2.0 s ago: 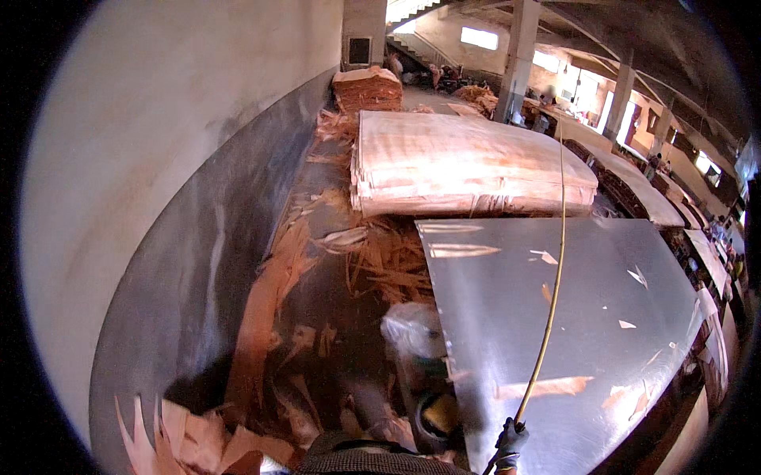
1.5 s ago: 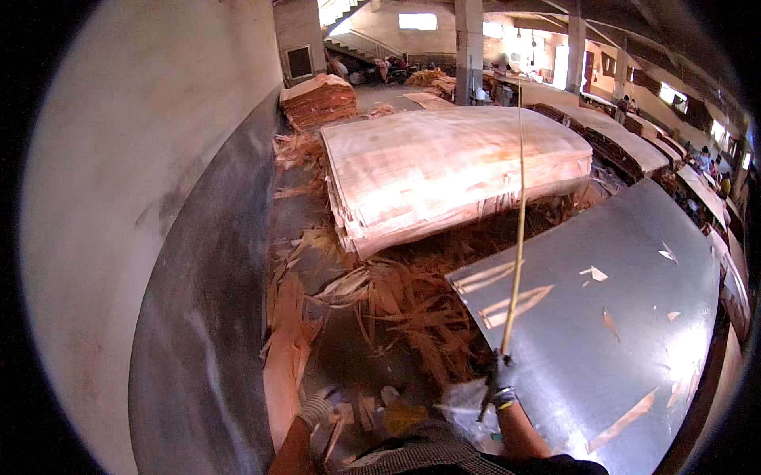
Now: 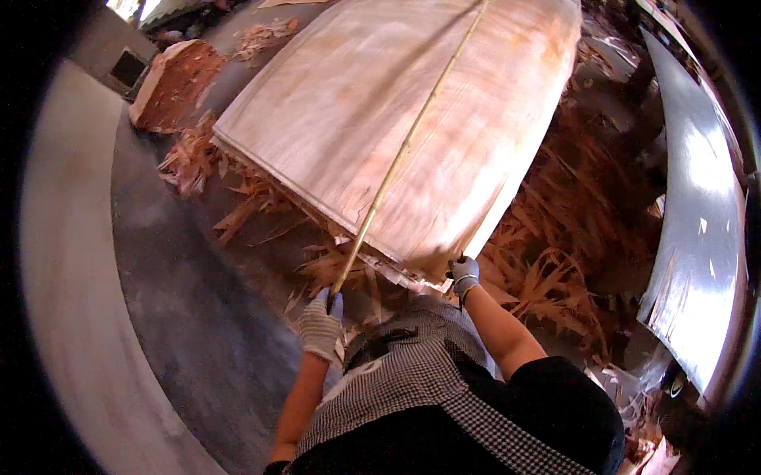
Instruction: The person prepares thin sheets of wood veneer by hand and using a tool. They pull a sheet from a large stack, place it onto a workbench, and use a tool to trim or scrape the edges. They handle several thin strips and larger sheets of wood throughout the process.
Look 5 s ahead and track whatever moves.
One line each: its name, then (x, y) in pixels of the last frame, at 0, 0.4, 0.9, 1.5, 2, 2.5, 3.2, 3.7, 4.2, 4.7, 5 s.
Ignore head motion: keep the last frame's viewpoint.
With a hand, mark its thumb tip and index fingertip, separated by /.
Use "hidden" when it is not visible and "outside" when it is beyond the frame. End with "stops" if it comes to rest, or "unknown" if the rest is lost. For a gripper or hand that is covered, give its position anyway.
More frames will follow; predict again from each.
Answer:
long bamboo stick: (403, 148) (394, 95) (367, 162) (337, 246) hidden hidden hidden hidden hidden hidden hidden
large pale veneer sheet: (410, 113) (407, 93) (394, 77) (319, 80) (316, 84) (352, 67) (502, 135) (673, 208) (713, 243) (717, 241) (718, 234)
small black utility knife: (458, 264) (455, 248) (340, 235) (315, 212) (339, 262) (397, 304) (485, 435) hidden hidden hidden (701, 373)
left hand: (337, 297)/(327, 291) (364, 224)/(359, 199) (290, 136)/(296, 138) (276, 171)/(286, 182) (256, 151)/(272, 148) (255, 179)/(269, 178) (336, 219)/(345, 218) (508, 257)/(508, 260) (622, 329)/(621, 329) (646, 319)/(644, 318) (645, 305)/(644, 307)
right hand: (450, 259)/(452, 261) (439, 246)/(442, 253) (334, 242)/(332, 232) (325, 191)/(324, 199) (364, 221)/(363, 231) (424, 266)/(422, 273) (525, 416)/(520, 419) (637, 431)/(634, 436) (679, 416)/(677, 421) (693, 378)/(693, 381) (703, 363)/(702, 368)

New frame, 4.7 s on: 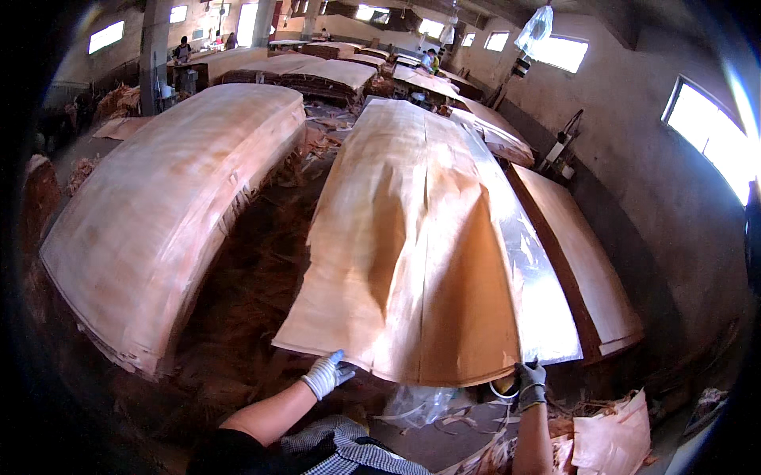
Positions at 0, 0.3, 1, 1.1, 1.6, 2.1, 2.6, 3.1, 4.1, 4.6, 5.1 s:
long bamboo stick: hidden hidden (512, 388) (508, 390) (534, 356) (557, 373) (565, 377) (514, 264) (494, 283) (471, 286) (480, 275)
large pale veneer sheet: (404, 220) (405, 215) (406, 218) (407, 221) (403, 228) (435, 219) (437, 225) (436, 228) (439, 253) (422, 258) (438, 261)
left hand: (339, 351)/(343, 351) (348, 339)/(354, 341) (357, 341)/(359, 345) (358, 347)/(361, 351) (353, 342)/(353, 345) (343, 342)/(343, 344) (339, 340)/(339, 343) (325, 335)/(329, 343) (320, 337)/(322, 344) (328, 341)/(325, 347) (339, 349)/(340, 362)
right hand: (517, 362)/(521, 364) (518, 339)/(522, 344) (505, 431)/(507, 431) (501, 430)/(503, 431) (533, 381)/(534, 382) (548, 406)/(548, 410) (566, 422)/(567, 425) (511, 415)/(512, 419) (480, 425)/(481, 429) (472, 411)/(474, 415) (475, 420)/(477, 423)

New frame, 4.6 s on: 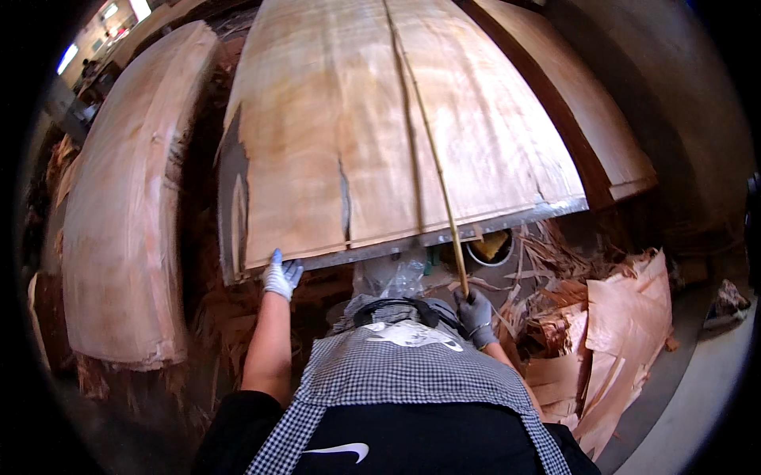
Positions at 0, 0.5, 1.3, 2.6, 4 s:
long bamboo stick: (428, 133) (451, 94) stops
large pale veneer sheet: (380, 113) (404, 111) (436, 106) stops
jagged pinkish veneer piece: (630, 356) (630, 356) (630, 356) (672, 379) (691, 338)
left hand: (280, 247)/(285, 252) (293, 251)/(302, 263) (424, 256)/(425, 260) (510, 323)/(523, 306) (640, 332)/(645, 323)
right hand: (461, 294)/(465, 297) (470, 302)/(475, 304) (551, 371)/(552, 368) (603, 423)/(608, 426) (694, 342)/(698, 333)

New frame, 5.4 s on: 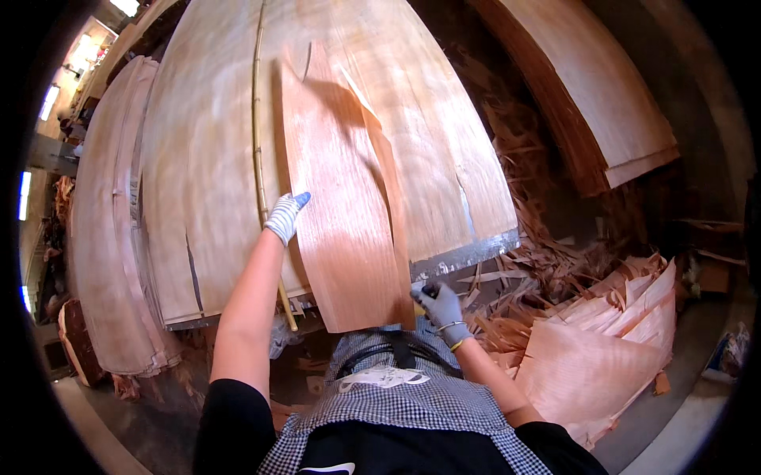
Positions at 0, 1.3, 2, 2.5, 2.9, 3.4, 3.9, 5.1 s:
jagged pinkish veneer piece: (341, 196) (397, 159) (433, 141) (426, 121) (412, 105) (412, 105) (412, 105) (365, 124)
small black utility knife: (426, 289) (475, 231) (474, 213) (462, 206) (445, 148) (462, 286) (445, 151) (423, 214)
left hand: (301, 196)/(300, 194) (357, 140)/(351, 132) (403, 132)/(400, 106) (442, 179)/(452, 164) (421, 138)/(433, 119) (441, 164)/(434, 126) (443, 167)/(436, 127) (353, 41)/(350, 45)
right hand: (409, 286)/(417, 279) (464, 237)/(467, 235) (463, 214)/(472, 218) (461, 211)/(466, 219) (445, 161)/(450, 167) (461, 290)/(469, 279) (455, 164)/(462, 165) (442, 223)/(448, 221)

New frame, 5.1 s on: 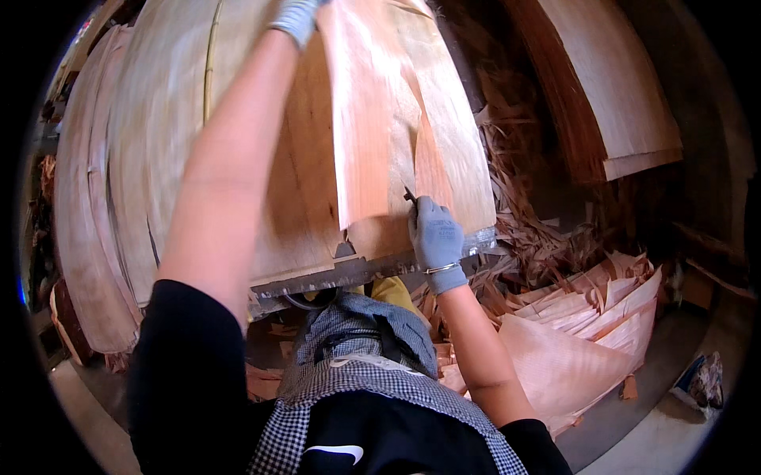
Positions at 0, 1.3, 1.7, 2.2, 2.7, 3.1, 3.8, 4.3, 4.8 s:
jagged pinkish veneer piece: (363, 89) (297, 121) (324, 129) (342, 119) (333, 112) (333, 112) (333, 112) (333, 112) (345, 92)
small black utility knife: (411, 199) (387, 242) (393, 228) (412, 209) (389, 225) (370, 149) (378, 157) (396, 249) (364, 219)
left hand: outside (340, 131)/(328, 108) (326, 156)/(316, 128) (357, 164)/(361, 133) (364, 174)/(381, 157) (358, 147)/(372, 126) (371, 173)/(373, 126) (375, 176)/(377, 134) (312, 101)/(289, 94)
right hand: (431, 213)/(439, 212) (374, 251)/(378, 254) (383, 242)/(389, 241) (399, 221)/(408, 224) (382, 232)/(390, 228) (368, 168)/(378, 170) (390, 177)/(396, 173) (397, 260)/(401, 242) (366, 223)/(371, 219)

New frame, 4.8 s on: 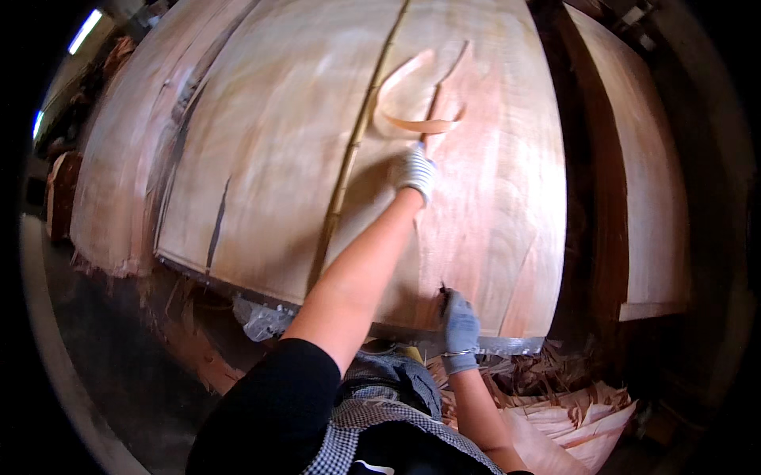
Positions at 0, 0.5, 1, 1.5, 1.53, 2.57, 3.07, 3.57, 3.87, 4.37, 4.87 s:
jagged pinkish veneer piece: (464, 172) (426, 139) (293, 172) (264, 187) (264, 188) (225, 166) (225, 189) (238, 182) (221, 184) (236, 185) (240, 196)
small black utility knife: (444, 296) (446, 294) (483, 289) (308, 327) (305, 325) (279, 284) (266, 262) (275, 287) (260, 269) (272, 280) (282, 287)
left hand: (432, 166)/(410, 145) (389, 100)/(384, 110) (255, 161)/(261, 159) (236, 187)/(242, 180) (235, 185)/(242, 178) (219, 198)/(226, 192) (216, 149)/(222, 141) (190, 83)/(194, 89) (171, 128)/(153, 106) (232, 216)/(236, 193) (240, 233)/(245, 212)
right hand: (445, 300)/(450, 298) (442, 294)/(449, 295) (472, 296)/(478, 289) (305, 331)/(312, 321) (299, 327)/(307, 315) (181, 238)/(183, 234) (252, 266)/(256, 267) (263, 284)/(267, 287) (248, 271)/(251, 274) (261, 282)/(268, 283) (274, 289)/(285, 288)

